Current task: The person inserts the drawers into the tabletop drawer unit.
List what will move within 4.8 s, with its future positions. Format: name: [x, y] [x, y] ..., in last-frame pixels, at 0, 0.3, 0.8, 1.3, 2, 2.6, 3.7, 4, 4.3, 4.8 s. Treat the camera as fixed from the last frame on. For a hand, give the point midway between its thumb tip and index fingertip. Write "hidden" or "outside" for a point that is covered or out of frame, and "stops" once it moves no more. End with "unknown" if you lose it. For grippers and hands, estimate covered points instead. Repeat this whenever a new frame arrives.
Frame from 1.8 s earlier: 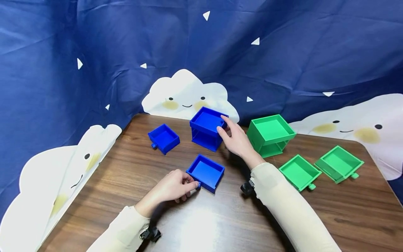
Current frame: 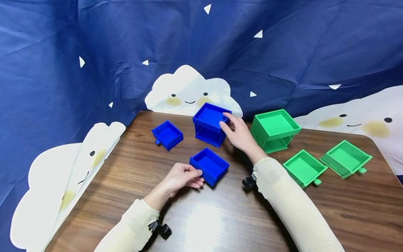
blue plastic drawer: [209, 167] [207, 162] [201, 153] [199, 148] [201, 147] [201, 146] [204, 143] stops
left hand: [207, 175] [205, 172] [202, 163] [200, 158] [203, 156] [203, 155] [203, 156] [204, 154] [204, 153] [206, 151]

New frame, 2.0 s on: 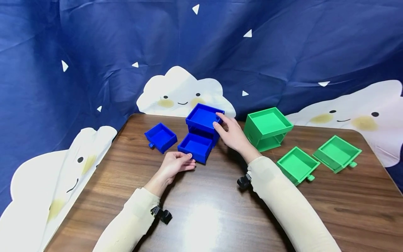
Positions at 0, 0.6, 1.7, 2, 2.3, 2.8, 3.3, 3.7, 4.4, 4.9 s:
blue plastic drawer: [195, 148] [195, 147] [198, 144] [198, 144] [198, 144] [199, 141] stops
left hand: [197, 157] [197, 157] [198, 157] [198, 155] [198, 154] [201, 152] [202, 148] [204, 146] stops

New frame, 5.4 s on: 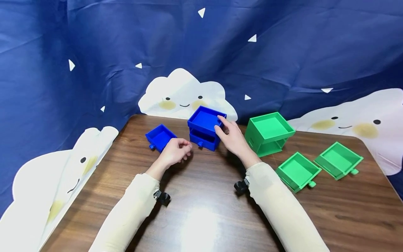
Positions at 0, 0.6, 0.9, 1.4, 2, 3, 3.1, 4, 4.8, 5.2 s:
left hand: [196, 147] [186, 148] [183, 148] [173, 147] [163, 149] [154, 148] [155, 147] [158, 149] stops

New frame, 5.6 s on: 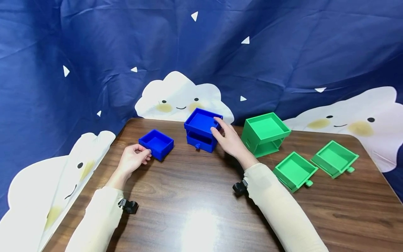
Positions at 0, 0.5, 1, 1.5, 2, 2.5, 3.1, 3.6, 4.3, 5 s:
blue plastic drawer: [156, 144] [158, 145] [163, 145] [170, 145] [174, 144] [180, 143] [186, 144] [189, 145] [192, 144] [195, 141]
left hand: [154, 152] [156, 153] [162, 154] [168, 154] [173, 153] [178, 152] [185, 154] [189, 155] [194, 154] [197, 150]

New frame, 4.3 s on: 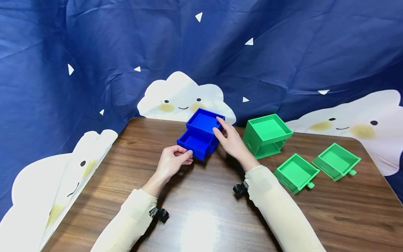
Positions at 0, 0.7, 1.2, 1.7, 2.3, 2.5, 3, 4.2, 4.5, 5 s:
blue plastic drawer: [195, 144] [197, 141] [198, 140] [199, 139] [199, 137] stops
left hand: [196, 154] [199, 150] [201, 148] [203, 144] [204, 143] [204, 142] [204, 142] [205, 142] [204, 145] [204, 147]
right hand: [220, 123] [220, 123] [220, 123] [219, 123] [219, 123] [219, 123] [219, 123] [220, 122] [224, 124] [230, 137]

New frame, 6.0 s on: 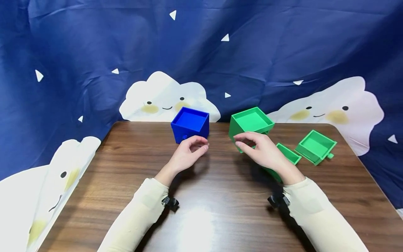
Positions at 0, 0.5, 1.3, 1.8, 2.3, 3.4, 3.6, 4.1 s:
left hand: [212, 145] [225, 141] [232, 134] [237, 128] [241, 122] [247, 123] stops
right hand: [239, 141] [253, 144] [273, 149] [287, 151] [300, 161] [298, 170] [297, 171] [294, 176]

